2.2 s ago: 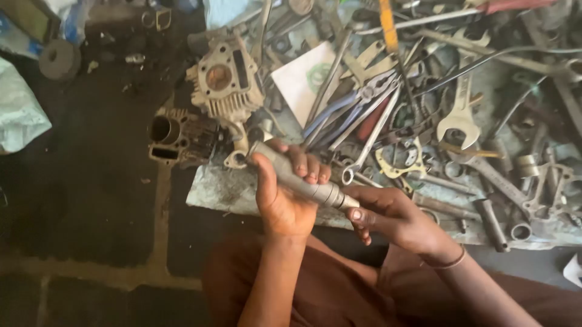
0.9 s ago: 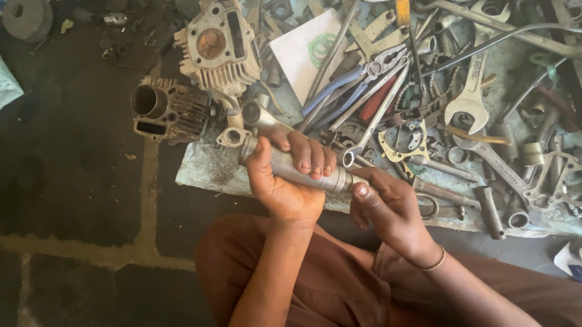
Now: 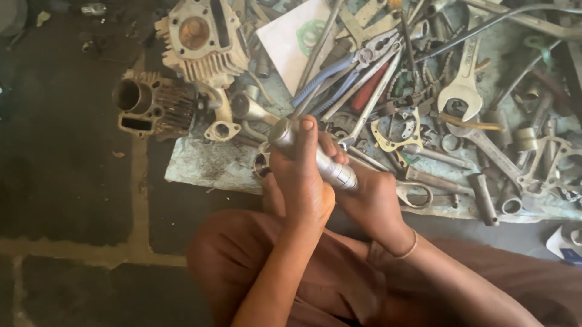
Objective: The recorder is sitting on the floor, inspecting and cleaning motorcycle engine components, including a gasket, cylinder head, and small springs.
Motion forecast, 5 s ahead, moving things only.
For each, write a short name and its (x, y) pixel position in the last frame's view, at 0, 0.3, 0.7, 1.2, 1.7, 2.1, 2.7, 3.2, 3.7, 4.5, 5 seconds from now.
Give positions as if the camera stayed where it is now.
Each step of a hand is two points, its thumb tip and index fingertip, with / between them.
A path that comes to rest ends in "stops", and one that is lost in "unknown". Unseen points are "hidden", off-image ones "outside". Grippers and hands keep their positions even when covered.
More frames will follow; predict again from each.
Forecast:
cylindrical steel impact driver: (316, 157) (321, 158) (325, 160) (322, 165) (319, 161) (310, 160) (302, 158) (297, 153) (303, 156) (304, 160) (297, 156)
left hand: (310, 120)/(310, 124) (321, 122)/(325, 128) (328, 126)/(334, 132) (306, 127)/(328, 143) (324, 135)/(329, 138) (312, 123)/(314, 128) (286, 119)/(303, 131) (280, 109)/(292, 124) (283, 106)/(296, 126) (283, 100)/(293, 124) (282, 103)/(288, 122)
right hand: (336, 187)/(342, 174) (340, 202)/(341, 203) (328, 225)/(335, 222) (354, 215)/(331, 225) (333, 213)/(328, 215) (347, 187)/(333, 173) (343, 205)/(332, 213) (333, 200)/(320, 187) (327, 205)/(339, 205) (327, 206)/(333, 204) (317, 206)/(330, 200)

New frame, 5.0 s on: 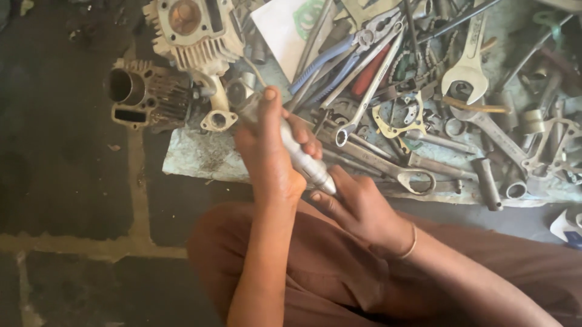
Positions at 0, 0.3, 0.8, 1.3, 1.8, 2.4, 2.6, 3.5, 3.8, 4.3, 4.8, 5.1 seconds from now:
cylindrical steel impact driver: (291, 147) (274, 143) (287, 148) (284, 147) (293, 146) (315, 150) (306, 153) (278, 152) (253, 157) (242, 160) (240, 162) (249, 165)
left hand: (270, 91)/(278, 112) (251, 96)/(261, 116) (250, 101)/(268, 117) (237, 101)/(259, 116) (239, 101)/(267, 117) (289, 107)/(306, 125) (288, 109)/(306, 126) (252, 109)/(273, 123) (226, 110)/(253, 122) (211, 116)/(237, 127) (212, 115)/(238, 127) (223, 117)/(244, 130)
right hand: (316, 198)/(329, 191) (335, 169)/(321, 161) (326, 196)/(322, 152) (329, 193)/(329, 160) (341, 193)/(350, 171) (346, 198)/(368, 175) (341, 208)/(366, 177) (353, 227)/(353, 180) (363, 258)/(351, 203) (361, 269)/(382, 178) (364, 271)/(457, 149) (351, 245)/(441, 150)

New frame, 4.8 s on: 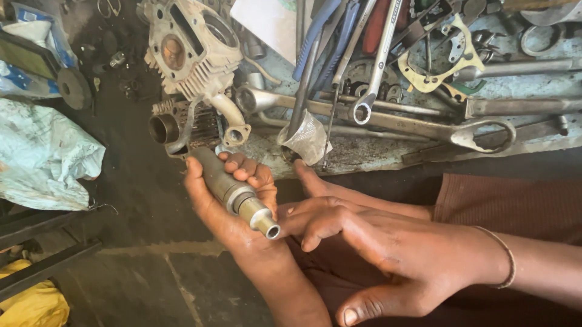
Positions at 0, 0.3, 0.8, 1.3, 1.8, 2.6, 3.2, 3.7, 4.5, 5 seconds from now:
cylindrical steel impact driver: (231, 193) (239, 193) (295, 187) (299, 200) (294, 221) (288, 227) (298, 219) (283, 220) (258, 147) (301, 138)
left hand: (187, 162)/(218, 161) (194, 161)/(224, 161) (258, 150)/(286, 154) (247, 167)/(280, 170) (227, 188)/(264, 181) (215, 196)/(252, 182) (233, 191)/(265, 181) (206, 206)/(238, 194) (208, 117)/(222, 110) (277, 112)/(282, 111)
right hand: (334, 321)/(350, 203) (328, 283)/(353, 191) (344, 246)/(323, 224) (360, 247)/(338, 226) (360, 280)/(337, 262) (360, 284)/(332, 272) (356, 274)/(331, 264) (357, 259)/(336, 222) (343, 214)/(358, 201) (441, 187)/(444, 158)

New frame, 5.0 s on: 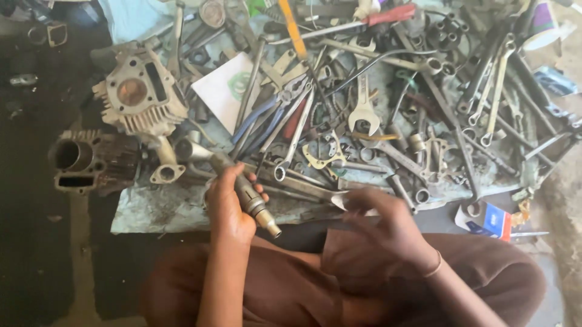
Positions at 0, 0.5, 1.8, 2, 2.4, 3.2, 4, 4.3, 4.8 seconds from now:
cylindrical steel impact driver: (246, 194) (258, 188) (265, 117) stops
metal bearing ring: (367, 154) (367, 154) (367, 154) (369, 156) (372, 162) (380, 175) (266, 197) (258, 203) (257, 207)
left hand: (238, 165)/(239, 167) (250, 180)/(257, 162) (352, 175)/(344, 155) (376, 159)/(378, 155) (382, 161)/(383, 163) (374, 184)/(378, 177) (261, 205)/(266, 195) (251, 209)/(257, 197) (249, 212)/(256, 202)
right hand: (349, 220)/(348, 201) (384, 162)/(380, 158) (527, 136)/(515, 134) (506, 136)/(495, 134) (497, 128)/(483, 127) (417, 143)/(409, 138) (340, 184)/(339, 168) (346, 177)/(348, 165) (342, 179)/(344, 168)

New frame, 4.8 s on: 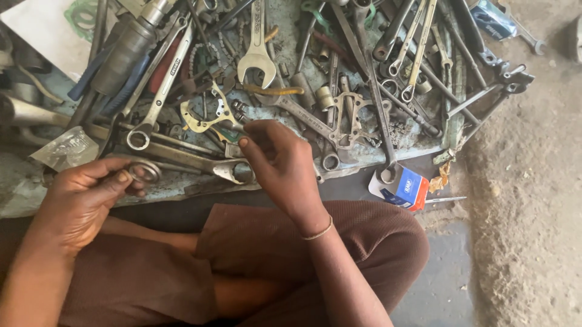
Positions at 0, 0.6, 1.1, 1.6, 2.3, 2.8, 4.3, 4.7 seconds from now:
metal bearing ring: (144, 171) (180, 157) hidden hidden hidden hidden hidden hidden
left hand: (126, 177)/(139, 164) (158, 166)/(168, 153) (207, 174)/(210, 135) (215, 171)/(217, 139) (226, 178)/(227, 151) (230, 185)/(232, 153) (233, 190)/(234, 162) (210, 139)/(207, 123)
right hand: (243, 142)/(248, 129) (252, 132)/(259, 122) (251, 139)/(259, 128) (243, 148)/(254, 135) (240, 152)/(248, 136) (240, 150)/(251, 136) (247, 154)/(260, 145) (239, 172)/(244, 163)

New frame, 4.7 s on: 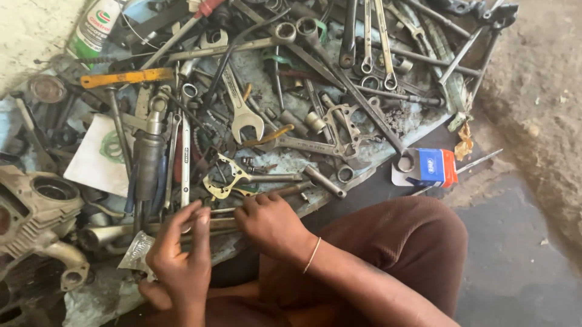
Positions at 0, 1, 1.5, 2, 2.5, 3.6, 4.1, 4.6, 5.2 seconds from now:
small steel bit: hidden hidden hidden (271, 224) (230, 238) (252, 244) (253, 243) (251, 242) (246, 249)
left hand: (202, 214)/(196, 202) (328, 159)/(326, 162) (339, 168)/(337, 165) (251, 227)/(255, 222) (223, 247)/(219, 245) (232, 259)/(229, 261) (233, 256)/(230, 258) (233, 255)/(229, 259) (226, 262)/(223, 262)
right hand: (245, 225)/(246, 216) (244, 240)/(246, 231) (243, 244)/(243, 233) (253, 220)/(240, 193) (253, 239)/(240, 231) (271, 231)/(267, 231) (271, 231)/(269, 232) (272, 230)/(268, 231) (265, 236)/(264, 235)

